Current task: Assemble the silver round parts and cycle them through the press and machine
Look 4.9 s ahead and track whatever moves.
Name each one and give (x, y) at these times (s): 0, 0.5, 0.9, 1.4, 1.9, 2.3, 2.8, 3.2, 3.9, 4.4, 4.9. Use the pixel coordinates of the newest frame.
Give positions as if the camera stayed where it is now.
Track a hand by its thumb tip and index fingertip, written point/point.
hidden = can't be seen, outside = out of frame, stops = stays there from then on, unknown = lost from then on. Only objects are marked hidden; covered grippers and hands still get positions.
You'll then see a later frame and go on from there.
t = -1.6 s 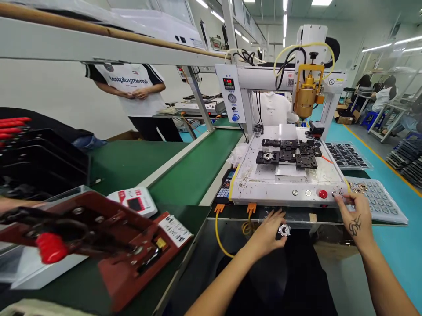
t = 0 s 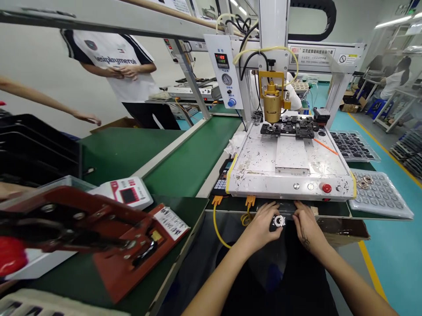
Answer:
silver ring-shaped housing: (279, 221) (279, 225) (266, 238) (265, 247) (265, 249) (267, 249) (268, 249) (258, 242) (219, 233) (170, 230) (161, 233)
small silver disc: hidden (295, 225) (279, 236) (275, 246) (264, 253) (265, 252) (266, 249) (255, 242) (210, 238) (162, 234) (156, 235)
red-handled toggle press lever: (9, 256) (9, 256) (9, 256) (9, 256) (9, 256) (9, 256) (9, 256) (9, 256) (36, 273) outside outside
assembled silver round part: hidden hidden hidden hidden hidden hidden hidden hidden hidden (106, 279) (124, 264)
left hand: (278, 226)/(281, 217) (283, 234)/(278, 220) (266, 240)/(267, 229) (260, 248)/(268, 234) (262, 252)/(270, 236) (266, 251)/(273, 236) (268, 255)/(271, 234) (259, 248)/(258, 244) (50, 261)/(55, 284) outside (148, 257)/(144, 254)
right hand: (297, 217)/(294, 219) (295, 220)/(292, 218) (280, 230)/(284, 233) (278, 238)/(286, 248) (271, 244)/(278, 253) (271, 245)/(279, 252) (272, 249)/(271, 247) (260, 244)/(263, 242) (225, 240)/(212, 228) (172, 239)/(165, 227) (162, 242)/(156, 236)

